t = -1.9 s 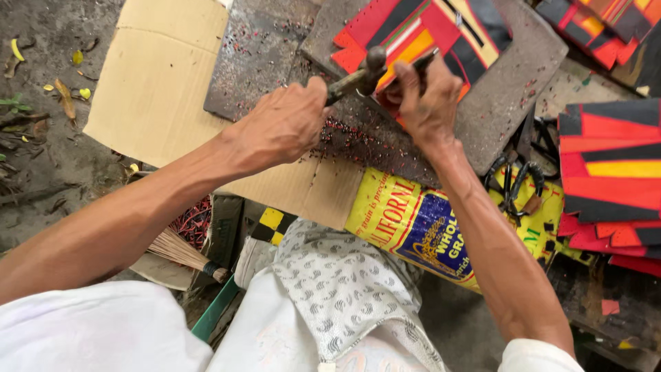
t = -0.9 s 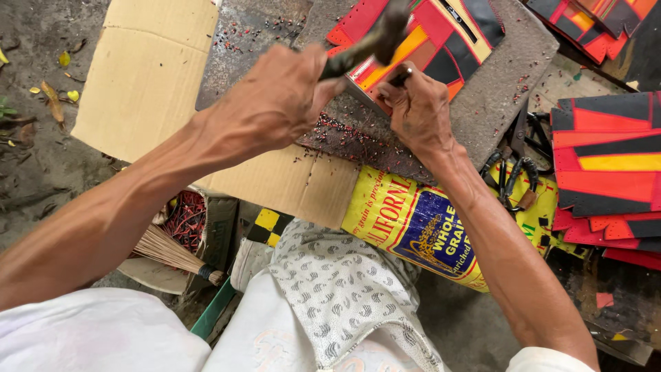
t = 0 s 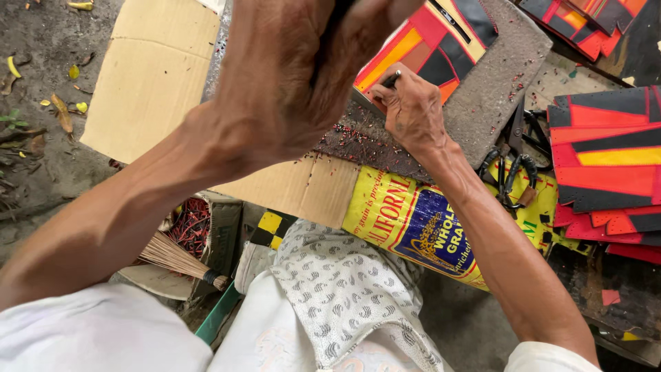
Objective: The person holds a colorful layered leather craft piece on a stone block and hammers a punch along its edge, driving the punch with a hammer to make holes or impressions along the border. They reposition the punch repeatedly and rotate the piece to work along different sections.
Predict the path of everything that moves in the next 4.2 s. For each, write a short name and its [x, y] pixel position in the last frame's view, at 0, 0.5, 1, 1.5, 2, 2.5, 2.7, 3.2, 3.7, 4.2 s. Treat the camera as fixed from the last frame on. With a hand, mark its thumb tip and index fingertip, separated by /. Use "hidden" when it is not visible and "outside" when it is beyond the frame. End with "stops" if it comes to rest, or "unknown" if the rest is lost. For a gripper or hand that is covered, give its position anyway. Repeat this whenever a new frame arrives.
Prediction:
ball-peen hammer with wooden handle: [341, 12] [344, 72] [375, 70] [383, 45] [370, 51] [369, 40] [371, 37] [380, 43] [320, 18] [373, 57]
slim metal hole punch: [388, 83] [418, 71] [436, 65] [479, 69] [541, 92] [512, 96] [398, 100] [396, 92] [393, 86] [385, 86]
red, black and orange patchwork leather piece: [426, 41] [423, 39] [422, 50] [431, 59] [424, 58] [403, 56] [403, 56] [404, 52] [399, 44] [398, 29]
gray-brown square punching block: [434, 70] [434, 70] [434, 70] [434, 70] [424, 66] [397, 59] stops
left hand: [371, 28]/[361, 25] [326, 97]/[306, 90] [358, 112]/[349, 89] [372, 95]/[359, 67] [358, 96]/[357, 57] [358, 95]/[341, 50] [360, 90]/[340, 47] [359, 102]/[349, 52] [339, 33]/[320, 6] [351, 83]/[323, 70]
right hand: [379, 85]/[384, 86] [405, 54]/[405, 65] [435, 39]/[430, 57] [506, 40]/[489, 52] [570, 55]/[551, 70] [510, 79]/[504, 87] [398, 92]/[398, 97] [387, 87]/[389, 92] [383, 82]/[389, 87] [370, 83]/[383, 90]

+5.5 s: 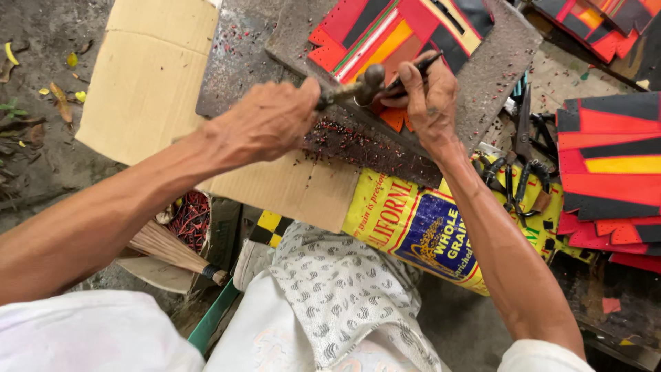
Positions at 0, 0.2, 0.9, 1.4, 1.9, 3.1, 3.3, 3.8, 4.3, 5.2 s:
ball-peen hammer with wooden handle: [341, 94] [346, 88] [338, 53] [359, 62] [380, 66] [356, 55] [347, 96] [366, 73] [406, 68] [412, 63]
slim metal hole punch: [411, 73] [418, 85] [402, 89] [405, 87] [397, 91] [396, 86] [416, 75] [448, 78] [454, 81] [421, 115]
red, black and orange patchwork leather piece: [405, 43] [406, 44] [409, 44] [420, 42] [404, 39] [414, 39] [403, 45] [406, 47] [408, 50] [407, 53]
left hand: [312, 109]/[296, 103] [320, 110]/[304, 101] [320, 83]/[296, 79] [333, 97]/[307, 89] [361, 92]/[326, 79] [338, 88]/[309, 79] [327, 118]/[302, 113] [345, 113]/[333, 94] [371, 124]/[379, 76] [385, 111]/[378, 83]
right hand: [403, 58]/[405, 68] [408, 75]/[407, 83] [396, 82]/[400, 87] [396, 82]/[403, 88] [385, 89]/[394, 90] [386, 83]/[395, 87] [406, 70]/[408, 83] [449, 58]/[440, 73] [460, 60]/[444, 70] [411, 112]/[413, 114]

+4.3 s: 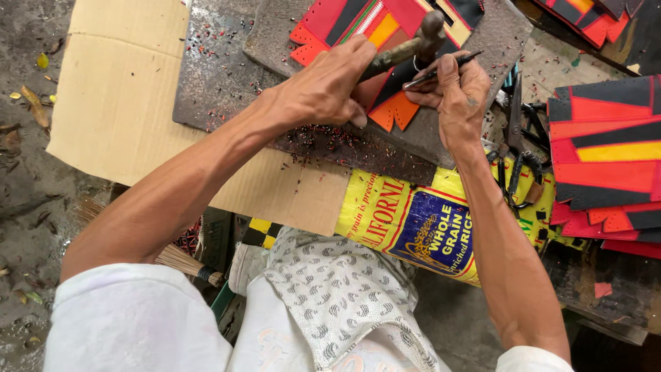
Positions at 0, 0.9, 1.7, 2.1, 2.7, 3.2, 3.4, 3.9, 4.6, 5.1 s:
ball-peen hammer with wooden handle: [391, 58] [397, 53] [339, 27] [380, 74] [346, 29] [340, 96] [343, 95] [393, 59] [398, 59] [399, 60]
slim metal hole punch: [442, 70] [409, 108] [403, 97] [392, 95] [388, 91] [417, 77] [423, 81] [434, 81] [431, 92] [413, 113]
red, black and orange patchwork leather piece: [393, 39] [392, 43] [394, 44] [388, 34] [418, 38] [385, 37] [389, 35] [392, 30] [389, 41] [391, 43]
left hand: [358, 118]/[364, 68] [372, 105]/[363, 75] [343, 64]/[321, 40] [358, 98]/[330, 78] [383, 45]/[371, 38] [313, 122]/[295, 111] [314, 115]/[299, 105] [355, 97]/[365, 66] [366, 105]/[361, 76] [366, 109]/[366, 80]
right hand: [447, 48]/[431, 60] [398, 105]/[401, 107] [390, 92]/[396, 98] [381, 93]/[388, 95] [379, 90]/[390, 94] [410, 68]/[408, 81] [425, 69]/[416, 81] [437, 67]/[425, 75] [440, 78]/[426, 89] [401, 111]/[406, 111]

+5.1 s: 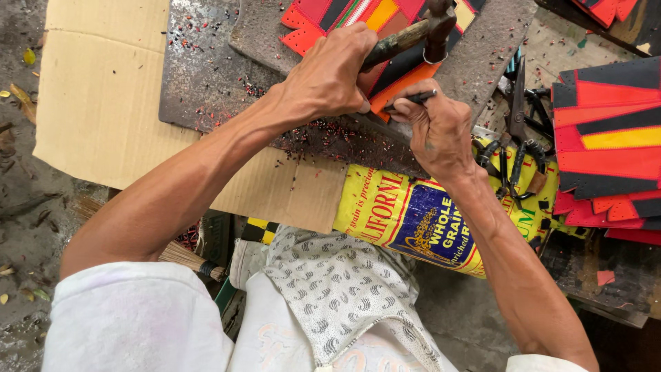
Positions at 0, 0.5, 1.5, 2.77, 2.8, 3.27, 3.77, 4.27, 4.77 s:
ball-peen hammer with wooden handle: [395, 44] [398, 43] [386, 57] [401, 6] [403, 1] [351, 30] [326, 0] [297, 3] outside
slim metal hole punch: [410, 101] [409, 100] [413, 79] [465, 58] [465, 56] [452, 19] outside [498, 72] [478, 119]
red, black and orange patchwork leather piece: [386, 27] [389, 25] [389, 11] outside outside outside outside [401, 12] [415, 23]
left hand: [362, 98]/[360, 67] [364, 98]/[360, 67] [364, 96]/[336, 80] [407, 47]/[389, 19] [413, 47]/[394, 15] [403, 13]/outside outside [312, 29]/[315, 10] [348, 4]/outside
right hand: [398, 99]/[403, 100] [396, 96]/[404, 97] [398, 77]/[405, 81] [486, 29]/[460, 44] [488, 26]/[460, 40] outside/[454, 8] outside [502, 50]/[486, 57] [481, 107]/[467, 101]

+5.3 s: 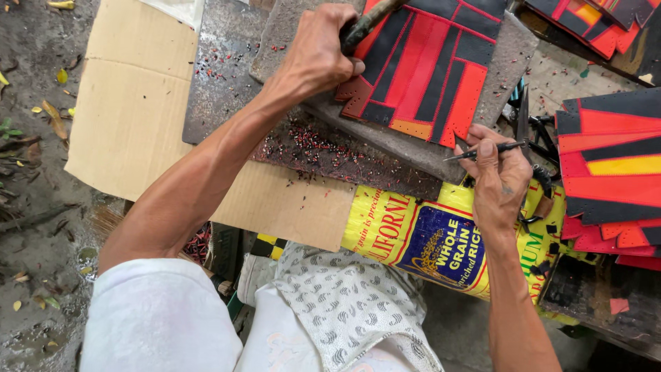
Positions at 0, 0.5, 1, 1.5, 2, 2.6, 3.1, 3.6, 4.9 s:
ball-peen hammer with wooden handle: [364, 26] [374, 50] [377, 54] [381, 59] [381, 59] [380, 59] [304, 36] [364, 76] [361, 86]
slim metal hole punch: [484, 151] [502, 164] [474, 132] [399, 104] [393, 103] [386, 105] [384, 99] [387, 98] [380, 111]
red, black and orange patchwork leather piece: [426, 66] [431, 80] [433, 75] [435, 67] [436, 67] [438, 67] [435, 67] [439, 66] [441, 69]
left hand: [357, 62]/[343, 35] [365, 82]/[352, 61] [365, 82]/[357, 64] [368, 82]/[361, 66] [367, 82]/[356, 70] [367, 82]/[357, 69] [334, 53]/[295, 59] [360, 105]/[329, 105] [350, 115]/[314, 106]
right hand: [489, 140]/[477, 134] [511, 153]/[499, 158] [481, 126]/[473, 125] [390, 98]/[392, 106] [382, 101]/[388, 105] [376, 103]/[384, 106] [374, 99]/[381, 108] [373, 100]/[381, 106] [369, 113]/[373, 113]

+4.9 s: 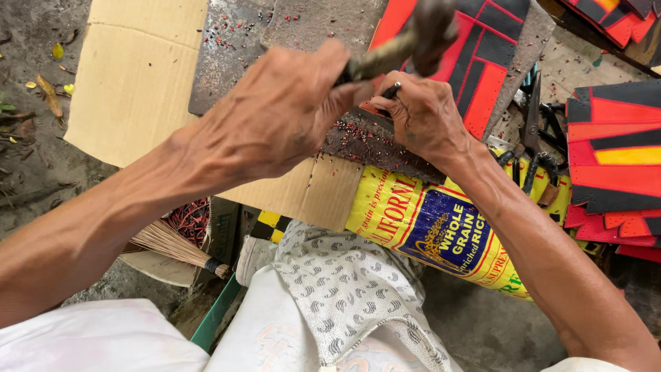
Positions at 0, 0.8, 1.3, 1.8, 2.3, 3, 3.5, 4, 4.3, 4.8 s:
ball-peen hammer with wooden handle: [378, 60] [372, 65] [345, 74] [335, 105] [330, 62] [336, 36] [338, 18] [370, 8] [385, 37] [392, 19]
slim metal hole punch: [389, 94] [388, 92] [386, 92] [404, 87] [400, 88] [397, 81] [391, 81] [390, 81] stops
left hand: [365, 90]/[328, 80] [355, 91]/[330, 80] [331, 105]/[301, 102] [325, 129]/[302, 123] [340, 105]/[317, 90] [336, 78]/[311, 65] [349, 48]/[317, 43] [378, 38]/[368, 30] [368, 69]/[340, 61] [377, 65]/[352, 46]
right hand: [378, 95]/[383, 96] [373, 95]/[381, 98] [374, 95]/[378, 91] [386, 85]/[399, 92] [388, 84]/[393, 88] [387, 75]/[389, 82] [381, 78]/[384, 90] [378, 80]/[383, 91] [375, 81]/[382, 93] [374, 85]/[379, 94]

